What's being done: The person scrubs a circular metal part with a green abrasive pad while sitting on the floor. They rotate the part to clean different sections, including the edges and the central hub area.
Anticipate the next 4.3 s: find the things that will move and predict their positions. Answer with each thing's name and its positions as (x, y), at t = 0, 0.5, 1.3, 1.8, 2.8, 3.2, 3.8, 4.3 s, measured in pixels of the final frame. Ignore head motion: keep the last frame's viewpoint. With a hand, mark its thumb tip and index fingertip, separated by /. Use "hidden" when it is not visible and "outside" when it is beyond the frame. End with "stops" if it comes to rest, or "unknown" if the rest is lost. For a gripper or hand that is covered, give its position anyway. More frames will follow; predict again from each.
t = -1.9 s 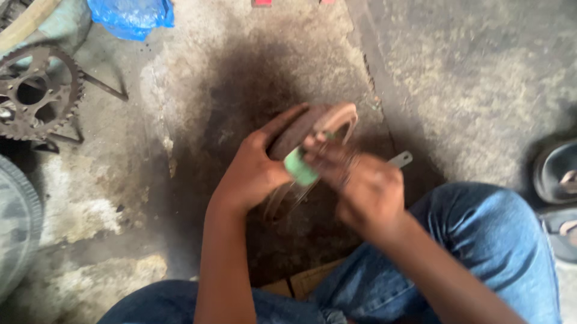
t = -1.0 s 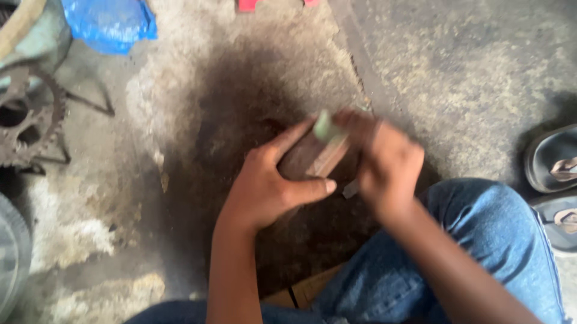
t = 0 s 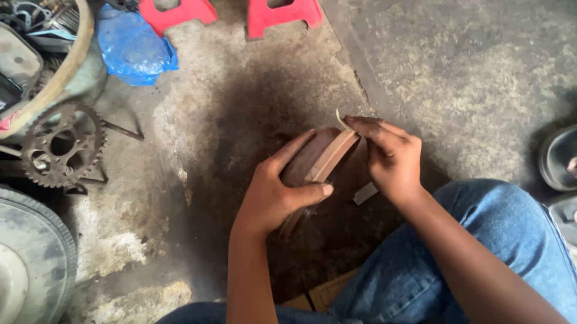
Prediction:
rusty round metal brake drum: (314, 175) (314, 173) (304, 174) (306, 170) (317, 163) (324, 162) (309, 166) (313, 162)
green and reddish sandpaper piece: (346, 123) (303, 179) (307, 140) (313, 150) (317, 139) (329, 123) (318, 134) (341, 113)
left hand: (327, 191)/(314, 133) (325, 197)/(315, 127) (313, 177)/(300, 124) (323, 179)/(303, 122) (336, 222)/(292, 126) (344, 198)/(304, 138) (323, 183)/(303, 144) (325, 185)/(306, 145)
right hand: (367, 134)/(347, 119) (349, 169)/(326, 163) (346, 146)/(326, 137) (340, 148)/(329, 145) (345, 136)/(325, 131) (360, 121)/(341, 116) (348, 131)/(327, 131) (365, 122)/(349, 111)

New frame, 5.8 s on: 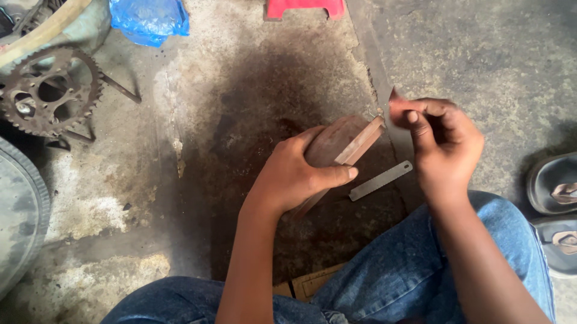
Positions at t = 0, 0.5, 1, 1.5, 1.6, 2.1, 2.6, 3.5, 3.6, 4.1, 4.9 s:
rusty round metal brake drum: (337, 157) (330, 161) (333, 168) (332, 171) (341, 155) (333, 153) (298, 151) (314, 170) (315, 172) (319, 164) (307, 165)
green and reddish sandpaper piece: (400, 108) (365, 122) (366, 126) (342, 155) (368, 113) (398, 106) (325, 165) (368, 118) (358, 121) (355, 124) (348, 126)
left hand: (351, 179)/(324, 135) (350, 183)/(325, 138) (350, 181)/(327, 145) (358, 167)/(341, 129) (354, 165)/(336, 137) (350, 156)/(328, 122) (235, 125)/(251, 132) (329, 149)/(310, 129) (330, 145)/(311, 131) (311, 120)/(312, 124) (312, 125)/(300, 139)
right hand: (410, 115)/(411, 106) (390, 131)/(371, 123) (388, 146)/(367, 128) (382, 144)/(361, 137) (389, 126)/(373, 114) (411, 111)/(404, 106) (328, 169)/(325, 169) (377, 120)/(372, 121) (364, 129)/(360, 127) (372, 133)/(356, 116) (357, 142)/(358, 130)

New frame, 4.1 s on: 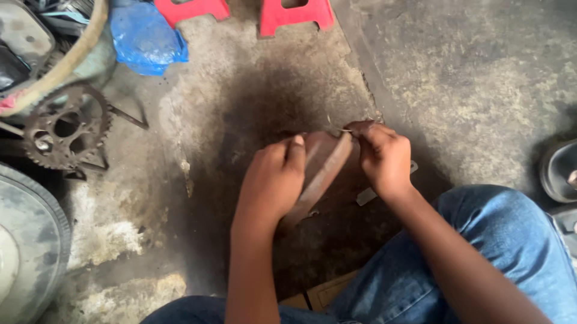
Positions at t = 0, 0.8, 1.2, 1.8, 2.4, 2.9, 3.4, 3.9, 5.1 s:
rusty round metal brake drum: (314, 173) (302, 175) (304, 179) (301, 174) (301, 180) (309, 179) (313, 180) (310, 181) (289, 176)
green and reddish sandpaper piece: (345, 131) (338, 133) (333, 131) (339, 136) (333, 153) (343, 155) (330, 166) stops
left hand: (301, 132)/(304, 135) (302, 137)/(294, 150) (306, 139)/(298, 153) (308, 146)/(296, 148) (313, 154)/(299, 150) (328, 153)/(307, 142) (327, 142)/(310, 147) (323, 136)/(301, 151) (269, 124)/(266, 146)
right hand: (363, 137)/(345, 123) (350, 148)/(347, 137) (344, 137)/(341, 131) (356, 139)/(349, 137) (362, 160)/(351, 157) (369, 162)/(352, 159) (350, 163)/(334, 160) (357, 180)/(344, 163) (339, 162)/(336, 167)

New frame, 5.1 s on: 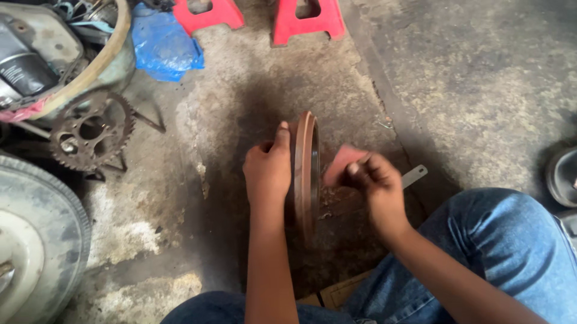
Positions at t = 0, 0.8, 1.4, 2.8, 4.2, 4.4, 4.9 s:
rusty round metal brake drum: (302, 176) (314, 165) (311, 169) (320, 171) (312, 158) (313, 159) (317, 151)
green and reddish sandpaper piece: (343, 165) (358, 149) (335, 142) (348, 121) (330, 169) (351, 136) (294, 198)
left hand: (285, 125)/(279, 147) (319, 139)/(303, 125) (312, 130)/(306, 125) (327, 119)/(321, 136) (300, 103)/(302, 132) (298, 105)/(305, 128) (297, 116)/(299, 124)
right hand: (352, 163)/(348, 167) (371, 155)/(362, 150) (358, 157)/(344, 145) (358, 123)/(352, 119) (354, 165)/(336, 165) (372, 130)/(354, 128) (307, 201)/(295, 195)

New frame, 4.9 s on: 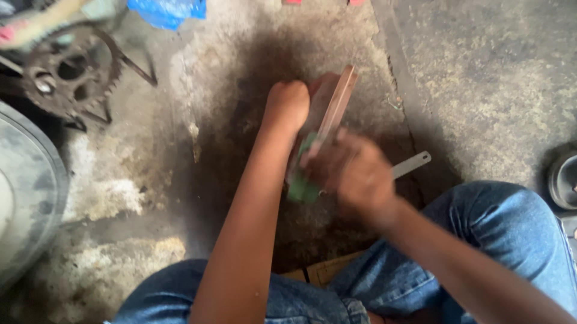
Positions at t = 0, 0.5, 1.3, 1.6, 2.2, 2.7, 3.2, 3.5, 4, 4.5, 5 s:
rusty round metal brake drum: (323, 126) (319, 133) (332, 133) (338, 134) (323, 125) (318, 123) (317, 134) (315, 131) (311, 128) (305, 127) (307, 125)
green and reddish sandpaper piece: (307, 169) (319, 110) (331, 118) (330, 149) (314, 170) (318, 122) (330, 89) (306, 145) (320, 97) (308, 147) (346, 126)
left hand: (306, 85)/(306, 95) (304, 85)/(311, 92) (314, 81)/(307, 86) (316, 78)/(303, 80) (317, 65)/(314, 92) (310, 62)/(313, 95) (312, 68)/(312, 102) (309, 62)/(313, 86) (305, 64)/(306, 88) (284, 75)/(292, 98) (271, 84)/(286, 95)
right hand: (320, 174)/(309, 166) (343, 112)/(326, 112) (350, 120)/(335, 125) (354, 154)/(333, 149) (324, 182)/(322, 183) (328, 132)/(329, 115) (359, 89)/(344, 90) (329, 140)/(316, 134) (340, 117)/(328, 112) (322, 144)/(325, 138) (358, 115)/(349, 114)

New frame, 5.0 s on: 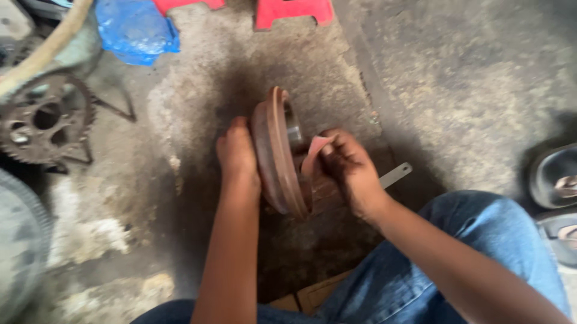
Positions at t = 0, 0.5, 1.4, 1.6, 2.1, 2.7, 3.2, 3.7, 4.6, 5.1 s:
rusty round metal brake drum: (279, 153) (282, 149) (262, 162) (265, 164) (266, 166) (265, 171) (266, 170) stops
green and reddish sandpaper piece: (315, 155) (330, 148) (337, 124) (329, 130) (314, 141) (312, 142) (315, 126) (340, 126) (327, 134) (315, 147)
left hand: (239, 118)/(257, 125) (244, 117)/(225, 96) (274, 138)/(260, 119) (278, 140)/(261, 120) (281, 142)/(268, 123) (295, 151)/(272, 130) (300, 154)/(272, 131) (295, 151)/(272, 128) stops
right hand: (325, 143)/(317, 144) (332, 147)/(324, 145) (350, 119)/(346, 115) (339, 132)/(338, 116) (318, 142)/(325, 135) (314, 141)/(322, 140) (312, 127)/(313, 122) (336, 118)/(333, 125) (322, 131)/(321, 124) (315, 149)/(318, 146)

